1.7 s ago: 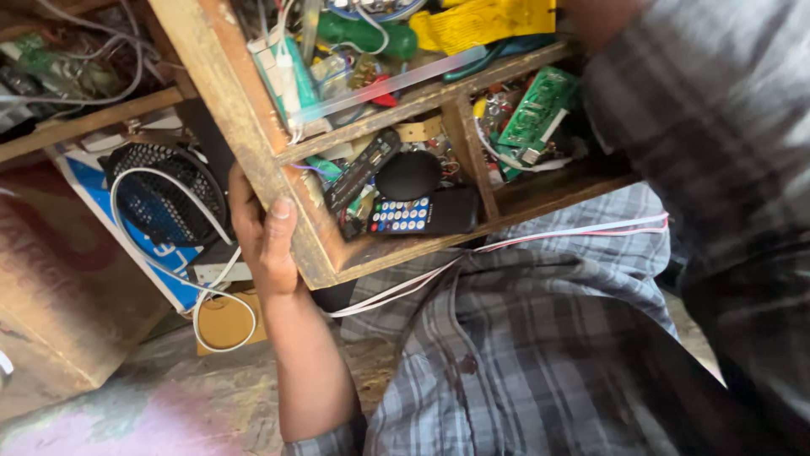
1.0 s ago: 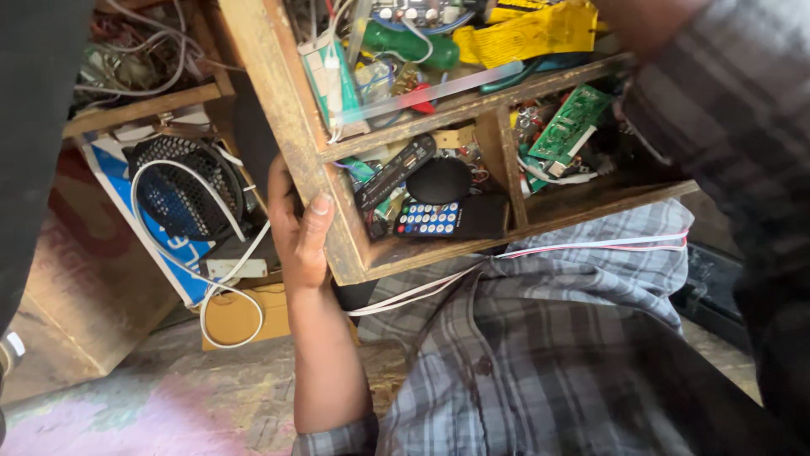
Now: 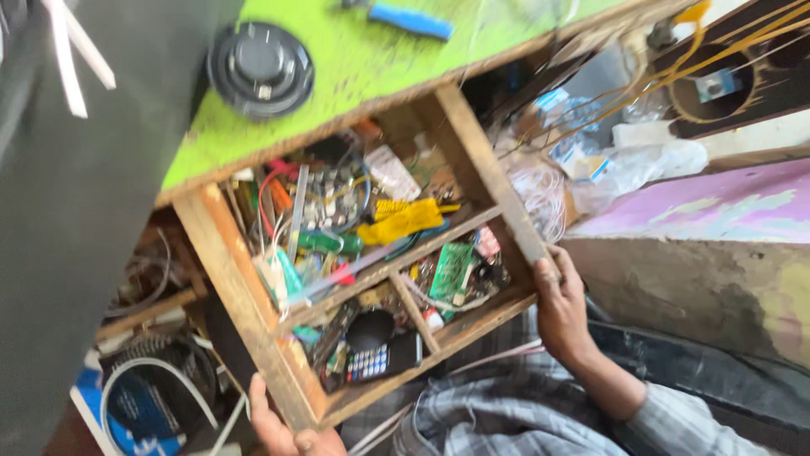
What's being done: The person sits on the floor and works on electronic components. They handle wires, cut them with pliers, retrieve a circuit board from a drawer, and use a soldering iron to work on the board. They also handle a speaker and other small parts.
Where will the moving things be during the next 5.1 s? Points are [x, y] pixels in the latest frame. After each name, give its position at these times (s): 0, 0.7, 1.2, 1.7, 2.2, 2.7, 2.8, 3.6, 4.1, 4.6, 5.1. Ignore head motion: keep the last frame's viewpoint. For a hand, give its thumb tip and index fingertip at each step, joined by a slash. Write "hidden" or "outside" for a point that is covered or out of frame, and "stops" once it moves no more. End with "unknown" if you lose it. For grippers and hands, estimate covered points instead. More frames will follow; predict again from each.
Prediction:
wooden drawer with compartments: [373, 260] [323, 164] [336, 178] stops
small green and beige circuit board: [452, 272] [452, 272] [452, 272] [382, 142] [453, 261] [452, 298] [456, 297] [415, 282] [395, 264] [387, 262] [381, 260]
left hand: [296, 437]/[260, 375] [160, 246]/[156, 225] [203, 267]/[175, 256] [277, 334]/[261, 311] [482, 319]/[430, 254] [453, 317]/[436, 278] [465, 334]/[444, 292] [422, 310]/[404, 278] [380, 282]/[382, 259] [366, 276]/[374, 253] [361, 272]/[367, 247]
right hand: [542, 258]/[534, 245] [446, 123]/[438, 119] [417, 157]/[418, 134] [406, 147]/[403, 129] [453, 283]/[477, 234] [489, 310]/[476, 233] [492, 315]/[489, 234] [458, 279]/[455, 222] outside outside outside

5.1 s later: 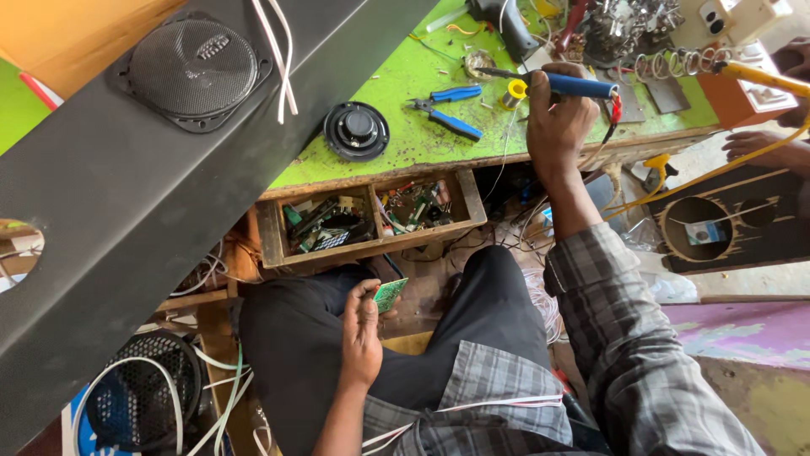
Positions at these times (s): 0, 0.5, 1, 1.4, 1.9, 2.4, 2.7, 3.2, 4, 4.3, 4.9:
small green and beige circuit board: [389, 295] [386, 295] [377, 294] [378, 293] [378, 292] [378, 289] [380, 275] [420, 291] [438, 292] [464, 297] [469, 294]
blue-handled soldering iron: [544, 81] [585, 109] [542, 90] [541, 88] [558, 85] [578, 165] [591, 221] [488, 271] [471, 251] [482, 249] [487, 247]
left hand: [370, 301]/[379, 284] [365, 297]/[375, 282] [358, 297]/[367, 282] [359, 296]/[369, 281] [360, 296]/[368, 279] [358, 295]/[369, 276] [372, 295]/[375, 270] [388, 302]/[404, 271] [452, 320]/[433, 288] [492, 340]/[463, 290] [490, 331]/[466, 282]
right hand: [538, 74]/[543, 74] [601, 100]/[589, 102] [538, 82]/[544, 77] [539, 80]/[544, 78] [564, 75]/[561, 72] [600, 153]/[581, 161] [619, 226]/[603, 214] [472, 279]/[512, 259] [466, 269]/[497, 231] [513, 265]/[512, 229] [500, 256]/[520, 223]

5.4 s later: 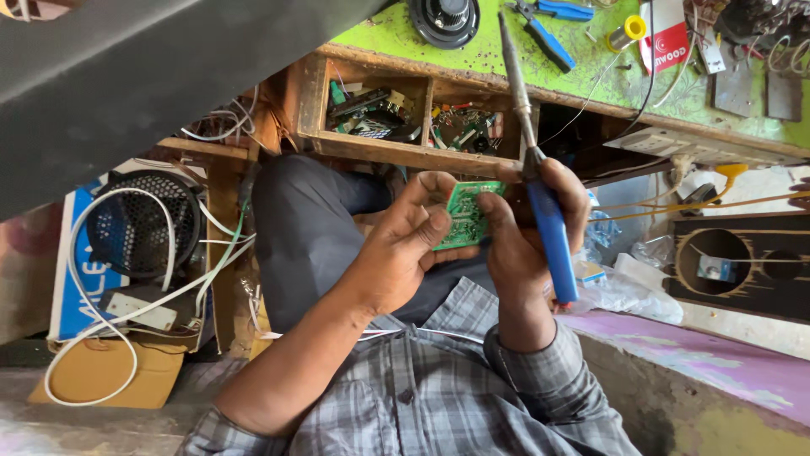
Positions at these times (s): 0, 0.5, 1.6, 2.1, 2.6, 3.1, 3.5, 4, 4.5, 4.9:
small green and beige circuit board: [466, 215] [443, 187] [441, 189] [438, 188] [432, 173] [460, 200] [443, 200] [394, 195] [405, 202] [404, 199]
blue-handled soldering iron: [534, 165] [547, 296] [536, 282] [534, 277] [539, 279] [553, 201] [520, 193] [525, 292] [494, 286] [491, 289]
left hand: [441, 211]/[455, 191] [422, 203]/[422, 177] [422, 205]/[423, 179] [417, 208]/[413, 183] [427, 206]/[402, 203] [470, 236]/[461, 218] [432, 229]/[425, 214] [363, 187]/[390, 164] [373, 194]/[404, 172] [371, 189]/[405, 170]
right hand: [492, 201]/[550, 177] [549, 331]/[576, 290] [548, 316]/[562, 274] [548, 308]/[560, 269] [556, 302]/[567, 267] [496, 235]/[545, 220] [464, 226]/[507, 210] [528, 320]/[546, 275] [500, 305]/[508, 267] [494, 305]/[507, 272]

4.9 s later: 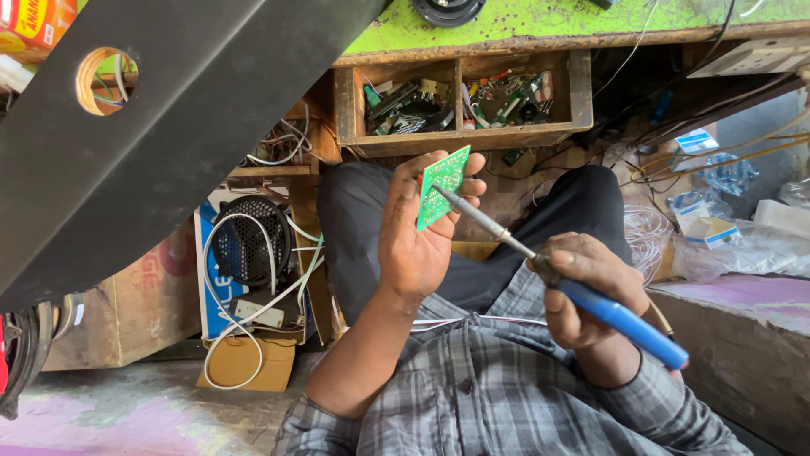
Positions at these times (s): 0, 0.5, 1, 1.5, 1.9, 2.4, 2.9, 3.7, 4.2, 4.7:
small green and beige circuit board: [442, 187] [444, 189] [515, 192] [581, 200] [621, 198] [639, 210] [591, 211] [576, 233] [579, 241] [562, 224]
blue-handled soldering iron: [547, 270] [539, 278] [592, 209] [643, 185] [708, 186] [749, 196] [715, 183] [678, 194] [702, 212] [679, 190]
left hand: [407, 184]/[439, 158] [412, 176]/[440, 159] [492, 194]/[502, 192] [558, 194]/[562, 198] outside [595, 258]/[612, 190] [559, 252]/[551, 208] [549, 287]/[555, 221] [552, 283]/[553, 230] [511, 249]/[520, 219]
right hand: [552, 288]/[564, 250] [540, 283]/[548, 262] [532, 254]/[592, 222] [569, 223]/[650, 186] [607, 231]/[710, 197] [624, 252]/[732, 220] [570, 263]/[698, 210] [594, 275]/[674, 212] [577, 282]/[695, 246] [601, 221]/[688, 208]

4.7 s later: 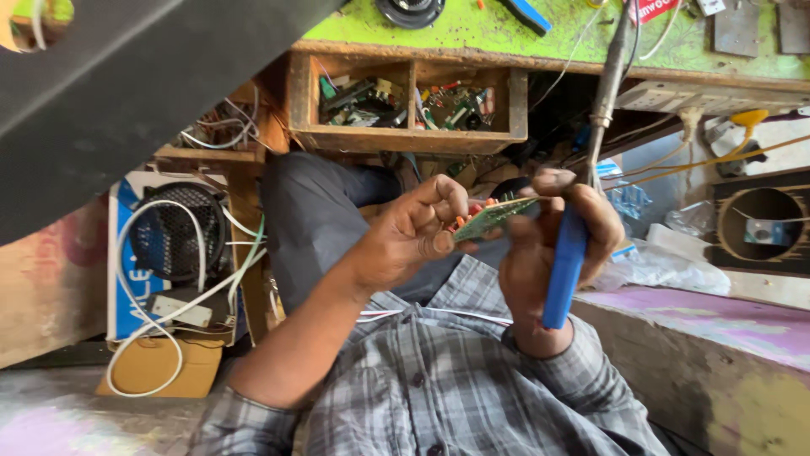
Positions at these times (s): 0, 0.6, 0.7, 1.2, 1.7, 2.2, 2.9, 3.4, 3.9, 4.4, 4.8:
small green and beige circuit board: [494, 218] [426, 168] [428, 168] [436, 171] [459, 173] [491, 201] [419, 180] [386, 159] [397, 160] [404, 164] [417, 181]
blue-handled soldering iron: [585, 193] [522, 307] [518, 304] [513, 299] [540, 297] [587, 204] [474, 147] [487, 283] [472, 279] [479, 277] [497, 282]
left hand: [449, 237]/[458, 212] [399, 206]/[426, 151] [402, 210]/[424, 159] [409, 214]/[414, 179] [438, 214]/[412, 206] [471, 233]/[447, 209] [399, 197]/[400, 173] [352, 170]/[375, 153] [358, 168]/[386, 156] [360, 168]/[385, 162] [373, 179]/[398, 181]
right hand: [525, 218]/[591, 206] [519, 324]/[541, 289] [514, 320]/[535, 284] [512, 317]/[529, 284] [536, 311]/[560, 278] [526, 255]/[588, 227] [425, 190]/[472, 148] [484, 297]/[490, 267] [465, 285]/[470, 261] [473, 285]/[478, 261] [496, 293]/[498, 264]

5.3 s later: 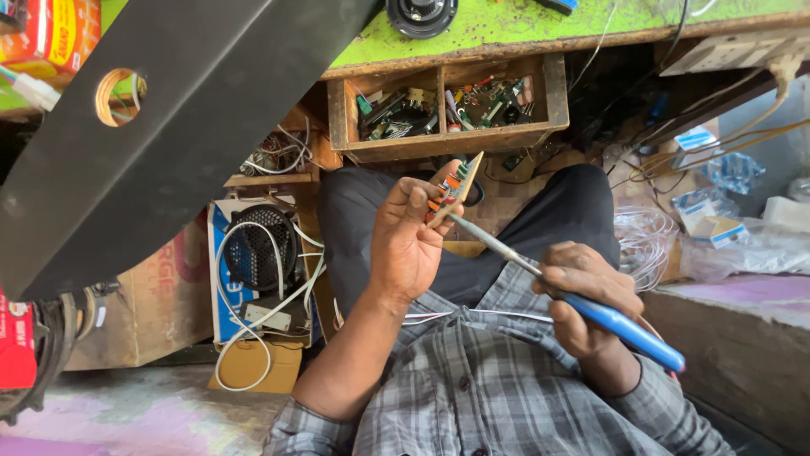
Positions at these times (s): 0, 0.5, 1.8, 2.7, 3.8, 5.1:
small green and beige circuit board: [454, 190] [521, 218] [468, 210] [446, 206] [456, 203] [417, 181]
blue-handled soldering iron: [554, 285] [597, 191] [550, 164] [590, 273] [592, 282] [513, 263]
left hand: [414, 191]/[431, 192] [486, 219]/[504, 216] [455, 237]/[456, 230] [429, 232]/[439, 219] [436, 223]/[452, 210] [412, 195]/[418, 163]
right hand: [561, 306]/[563, 271] [518, 261]/[598, 206] [524, 224]/[563, 161] [626, 289]/[599, 254] [620, 307]/[603, 265] [517, 271]/[513, 245]

